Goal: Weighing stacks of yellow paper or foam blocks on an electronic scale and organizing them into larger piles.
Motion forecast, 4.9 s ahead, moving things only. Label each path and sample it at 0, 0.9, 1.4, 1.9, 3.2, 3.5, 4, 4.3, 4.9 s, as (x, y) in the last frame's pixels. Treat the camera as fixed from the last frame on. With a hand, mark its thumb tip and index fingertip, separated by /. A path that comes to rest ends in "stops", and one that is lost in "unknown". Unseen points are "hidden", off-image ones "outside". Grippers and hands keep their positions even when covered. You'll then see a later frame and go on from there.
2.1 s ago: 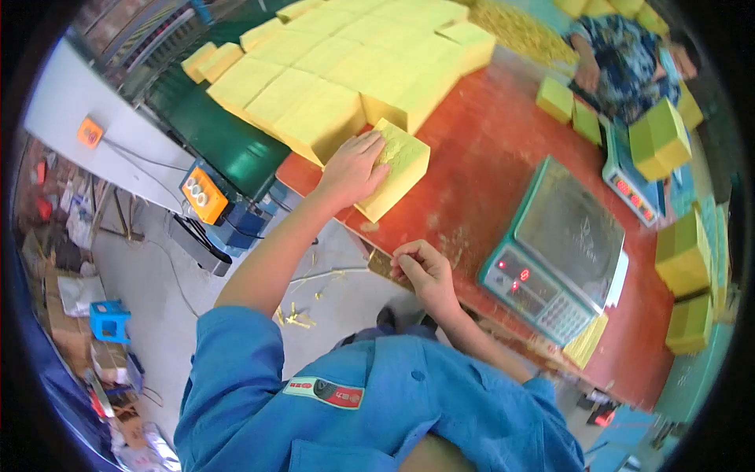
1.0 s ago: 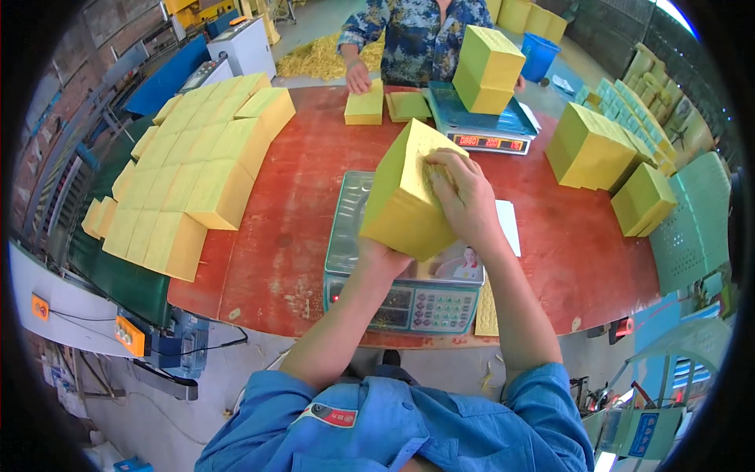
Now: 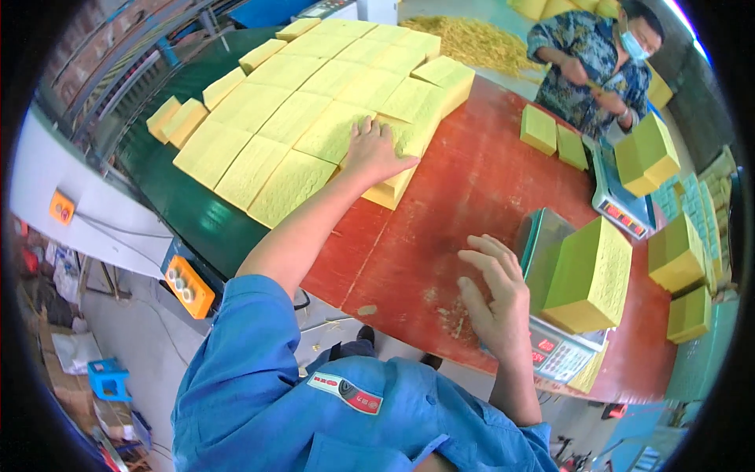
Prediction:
yellow paper block: (587, 277) (587, 277) (587, 277) (587, 277) (587, 277) (566, 302) (577, 279) stops
yellow paper block: (390, 169) (393, 299) (367, 340) (431, 330) (627, 260) (616, 247) (637, 241) stops
left hand: (412, 162)/(382, 125) (336, 322)/(334, 312) (337, 358)/(346, 340) (384, 353)/(386, 312) (617, 218)/(597, 211) (583, 231)/(578, 226) (574, 216)/(572, 207) (459, 314)/(459, 312) (411, 361)/(408, 367)
right hand: (470, 283)/(471, 257) (418, 312)/(428, 282) (411, 356)/(412, 336) (474, 348)/(466, 316) (624, 275)/(615, 261) (628, 264)/(617, 243) (631, 276)/(628, 258) (564, 379)/(563, 371) (472, 419)/(468, 412)

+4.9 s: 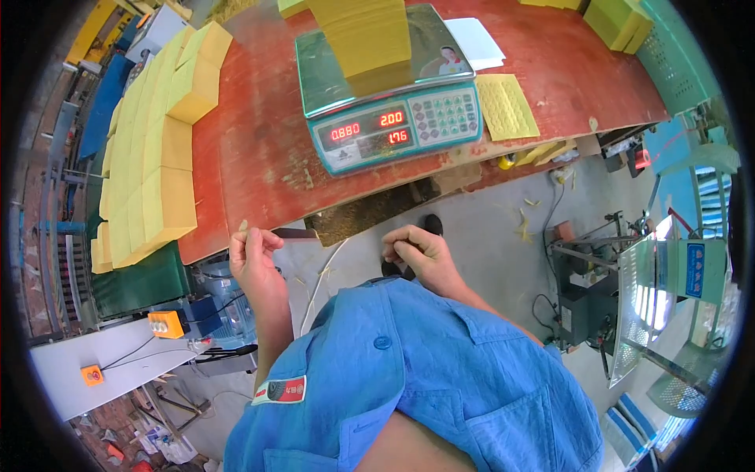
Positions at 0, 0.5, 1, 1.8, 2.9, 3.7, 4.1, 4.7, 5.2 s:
thin bunch of yellow sheets: hidden hidden hidden outside outside outside (275, 159) (301, 196) outside
left hand: (253, 231)/(258, 238) (282, 208)/(291, 203) (306, 129)/(314, 124) (215, 134)/(222, 134) (297, 5)/(297, 4) (288, 3)/(286, 6) (280, 204)/(278, 200) (283, 230)/(291, 227) outside
right hand: (398, 246)/(386, 243) (399, 230)/(389, 225) (424, 173)/(413, 170) (358, 191)/(350, 188) (328, 215)/(325, 207) (320, 207)/(321, 201) (314, 193)/(305, 197) (344, 205)/(346, 201) outside

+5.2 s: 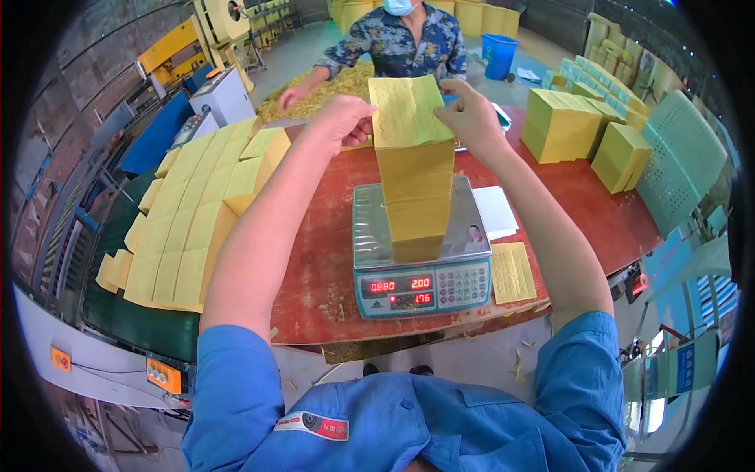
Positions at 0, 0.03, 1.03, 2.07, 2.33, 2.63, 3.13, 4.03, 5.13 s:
thin bunch of yellow sheets: (409, 111) (412, 112) (412, 119) hidden hidden hidden (414, 126) stops
left hand: (372, 105)/(369, 117) (377, 108)/(373, 120) (376, 118)/(376, 132) (295, 353)/(300, 359) (312, 350)/(318, 355) (312, 329)/(318, 336) (316, 232)/(323, 240) (308, 212)/(311, 218) (354, 138)/(354, 140)
right hand: (436, 111)/(442, 88) (437, 113)/(444, 91) (446, 116)/(444, 109) (489, 310)/(483, 303) (473, 308)/(466, 303) (473, 297)/(465, 292) (462, 246)/(454, 240) (467, 311)/(463, 304) (334, 299)/(332, 289)

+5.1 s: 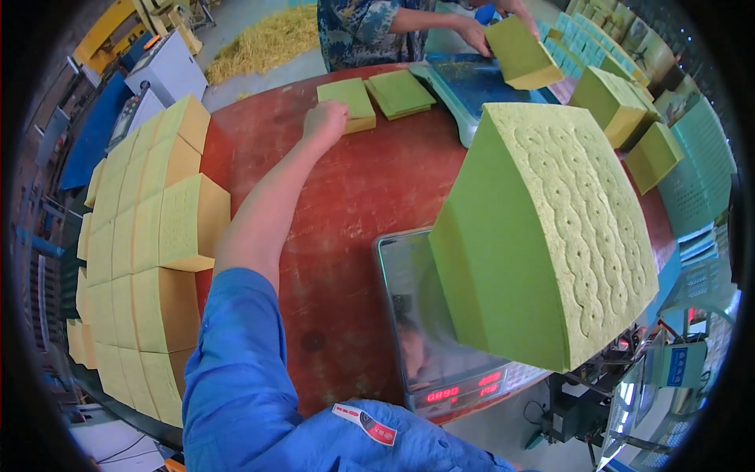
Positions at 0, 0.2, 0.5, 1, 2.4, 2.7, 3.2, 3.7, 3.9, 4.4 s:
thin bunch of yellow sheets: (346, 97) (342, 103) (339, 252) (341, 431) (626, 243) (626, 250) (649, 284) stops
left hand: (343, 117)/(342, 119) (335, 120)/(333, 124) (312, 259)/(311, 255) (339, 444)/(329, 437) (509, 182)/(492, 217) (509, 186)/(493, 221) (370, 325)/(375, 346) (325, 451)/(340, 454) (343, 461)/(355, 464) (351, 393)/(380, 358)
right hand: (354, 370)/(348, 358) (353, 369)/(347, 357) (347, 408)/(339, 397) (369, 424)/(354, 409) (610, 214)/(606, 169) (612, 214)/(609, 174) (624, 294)/(622, 270) (571, 356)/(566, 345) (570, 358)/(564, 349) (559, 268)/(546, 251)

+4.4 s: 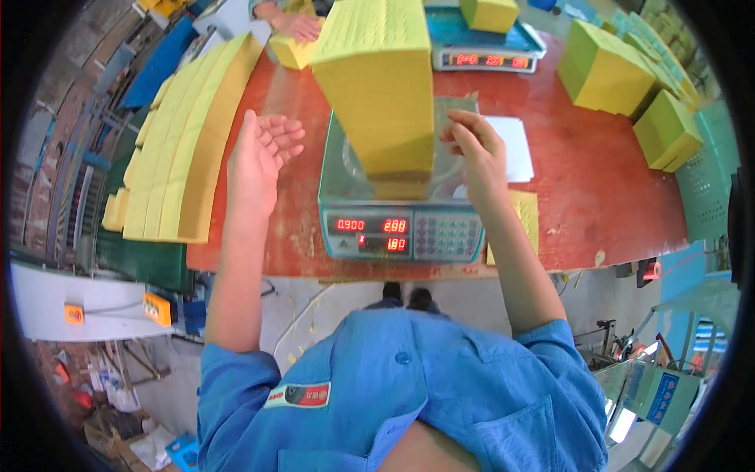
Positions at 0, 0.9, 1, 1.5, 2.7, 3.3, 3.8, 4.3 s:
yellow paper block: (392, 146) (397, 166) (404, 163) (477, 203) (644, 191) (644, 148) (640, 134) (640, 134)
yellow paper block: (375, 65) (363, 109) (371, 105) (457, 127) (665, 162) (658, 119) stops
thin bunch of yellow sheets: (372, 24) (371, 67) (380, 67) (515, 107) (702, 164) (683, 117) (688, 113) hidden
left hand: (251, 111)/(281, 120) (335, 67)/(357, 83) (340, 66)/(361, 82) (438, 92)/(453, 105) (662, 190)/(674, 158) (649, 137)/(664, 111) (616, 176)/(629, 139) (220, 239)/(220, 237)
right hand: (458, 124)/(451, 112) (445, 215)/(443, 203) (438, 222)/(430, 215) (498, 231)/(480, 222) (621, 214)/(621, 215) (627, 160)/(626, 167) (634, 169)/(629, 176) (498, 209)/(491, 227)

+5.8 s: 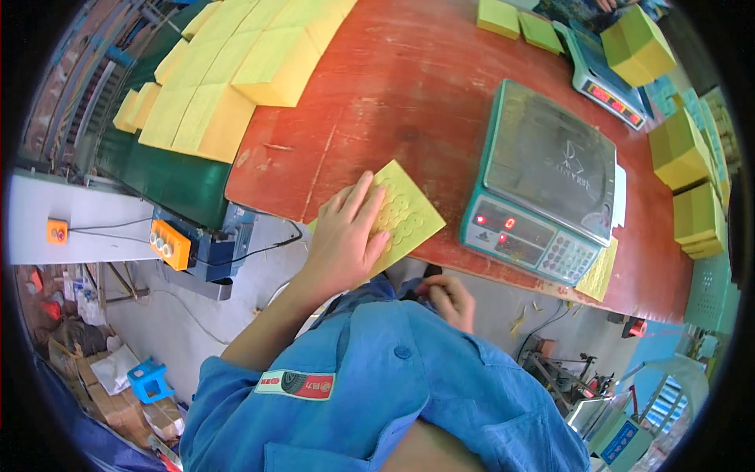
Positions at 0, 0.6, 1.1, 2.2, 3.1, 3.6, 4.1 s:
yellow paper block: (389, 218) (495, 189) (587, 148) stops
yellow paper block: (274, 68) (274, 68) (274, 68) (297, 78) (329, 234) (319, 238) (336, 211)
left hand: (380, 236)/(378, 190) (453, 183)/(457, 163) (536, 147)/(551, 152) (298, 98)/(277, 72) (285, 246)/(295, 225) (295, 253)/(300, 229) (286, 219)/(313, 206)
right hand: (429, 288)/(428, 262) (538, 247)/(556, 228) (613, 151)/(611, 131) (286, 55)/(289, 53) (348, 233)/(373, 224) (356, 240)/(371, 227) (394, 221)/(387, 211)

